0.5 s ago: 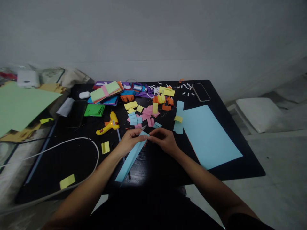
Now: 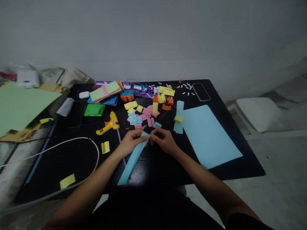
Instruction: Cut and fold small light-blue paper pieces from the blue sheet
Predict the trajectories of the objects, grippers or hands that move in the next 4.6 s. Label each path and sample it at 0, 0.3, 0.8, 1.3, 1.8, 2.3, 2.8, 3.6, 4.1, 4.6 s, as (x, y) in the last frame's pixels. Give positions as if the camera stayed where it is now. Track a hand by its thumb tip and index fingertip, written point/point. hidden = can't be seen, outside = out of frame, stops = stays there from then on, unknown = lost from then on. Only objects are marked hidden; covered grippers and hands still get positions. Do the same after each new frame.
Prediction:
long light-blue paper strip: (134, 158) (134, 158) (136, 153) (135, 156) (151, 125) (147, 138) (157, 149) (160, 155) (162, 154) (162, 153)
left hand: (150, 136)/(148, 140) (149, 135)/(147, 138) (150, 135)/(148, 138) (151, 137)/(148, 140) (146, 134)/(141, 136) (137, 124)/(134, 130) (147, 132)/(142, 139) (148, 133)/(144, 141) (147, 134)/(147, 131) (147, 136)/(148, 134)
right hand: (149, 136)/(151, 138) (148, 136)/(151, 138) (151, 132)/(153, 134) (148, 134)/(150, 137) (168, 115)/(167, 120) (149, 147)/(145, 145) (147, 137)/(146, 143) (147, 137)/(148, 140) (149, 134)/(149, 137) (148, 135)/(149, 137)

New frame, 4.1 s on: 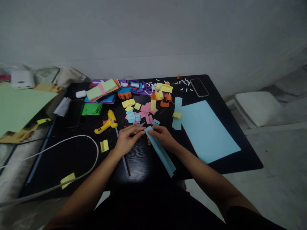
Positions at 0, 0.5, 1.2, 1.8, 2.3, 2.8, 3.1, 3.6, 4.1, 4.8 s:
long light-blue paper strip: (160, 151) (161, 150) (161, 150) (162, 150) (161, 150) (159, 148) (160, 149) (154, 141) stops
left hand: (145, 132)/(146, 128) (146, 133)/(146, 132) (146, 133)/(146, 130) (146, 134)/(147, 131) (143, 131)/(143, 134) (142, 130)/(140, 134) (145, 131)/(142, 135) (139, 140)/(133, 147) (147, 149)/(155, 146) (149, 151)/(155, 146)
right hand: (147, 132)/(148, 134) (147, 133)/(148, 135) (147, 131)/(148, 135) (147, 132)/(148, 136) (146, 132)/(148, 137) (146, 133)/(145, 137) (144, 137)/(145, 140) (165, 143)/(161, 137) (165, 145)/(160, 147) (163, 145)/(163, 149)

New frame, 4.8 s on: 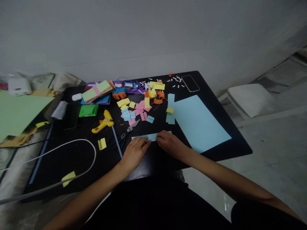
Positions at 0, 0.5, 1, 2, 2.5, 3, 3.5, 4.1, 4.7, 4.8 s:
long light-blue paper strip: (152, 137) (152, 138) (152, 137) (152, 137) (152, 138) (152, 138) (152, 138) (149, 138) (138, 148) (140, 150)
left hand: (146, 146)/(151, 141) (146, 146)/(151, 141) (147, 146)/(151, 142) (152, 150)/(153, 139) (151, 151)/(148, 138) (143, 153)/(139, 140) (143, 152)/(138, 141) (130, 134)/(131, 130) (144, 130)/(140, 134) (143, 131)/(140, 135)
right hand: (159, 140)/(159, 144) (161, 143)/(157, 144) (161, 143)/(157, 144) (163, 146)/(157, 137) (170, 144)/(170, 135) (155, 145)/(152, 136) (174, 142)/(173, 134) (153, 141)/(152, 142) (143, 130)/(144, 129) (141, 129)/(143, 128)

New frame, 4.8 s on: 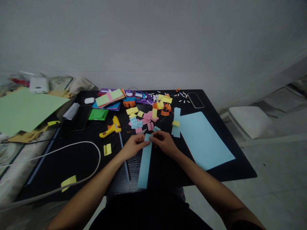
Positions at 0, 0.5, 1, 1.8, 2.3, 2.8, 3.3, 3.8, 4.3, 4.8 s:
long light-blue paper strip: (145, 160) (143, 160) (138, 160) (140, 159) (135, 161) (134, 160) (134, 162) (135, 161) (138, 162) (140, 158)

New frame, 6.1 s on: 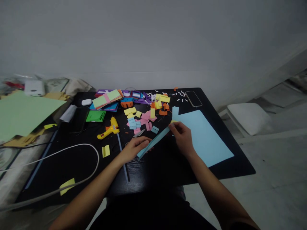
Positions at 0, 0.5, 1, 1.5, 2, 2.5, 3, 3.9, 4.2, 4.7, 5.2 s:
long light-blue paper strip: (154, 141) (157, 136) (155, 146) (158, 151) (159, 155) (159, 158) (158, 161) (159, 160) (158, 157) (154, 151) (153, 148)
left hand: (150, 142)/(154, 143) (150, 143)/(148, 147) (141, 135)/(139, 136) (145, 138)/(144, 140) (147, 140)/(145, 143) (147, 140)/(145, 144) (147, 140)/(144, 146) (145, 138)/(144, 142) (144, 137)/(141, 141) (148, 146)/(148, 147) (145, 145)/(144, 149)
right hand: (169, 124)/(170, 127) (171, 124)/(171, 126) (167, 150)/(164, 148) (147, 140)/(147, 146) (146, 144)/(145, 146) (146, 138)/(146, 142) (146, 138)/(146, 141) (144, 140)/(145, 145) (146, 145)/(147, 149) (153, 151)/(155, 154) (160, 147)/(161, 150)

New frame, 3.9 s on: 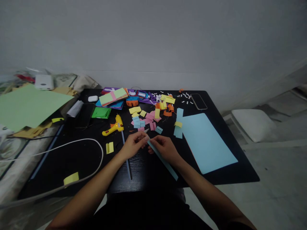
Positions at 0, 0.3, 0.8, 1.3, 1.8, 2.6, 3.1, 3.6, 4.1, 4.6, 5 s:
long light-blue paper strip: (163, 160) (162, 157) (157, 151) (156, 148) stops
left hand: (150, 137)/(148, 141) (149, 136)/(145, 140) (152, 146)/(152, 147) (148, 145)/(147, 148) (148, 148)/(151, 146) (150, 152)/(155, 150) (149, 154)/(155, 150) (151, 160)/(156, 151) (159, 160)/(157, 147) (160, 160)/(159, 147) (168, 163)/(169, 150)
right hand: (149, 140)/(149, 144) (151, 144)/(151, 149) (157, 151)/(158, 154) (164, 147)/(164, 151) (165, 148)/(159, 149) (163, 151)/(158, 150) (165, 153)/(158, 151) (158, 158)/(157, 148) (173, 154)/(172, 144) (176, 151)/(171, 145) (176, 150)/(169, 146)

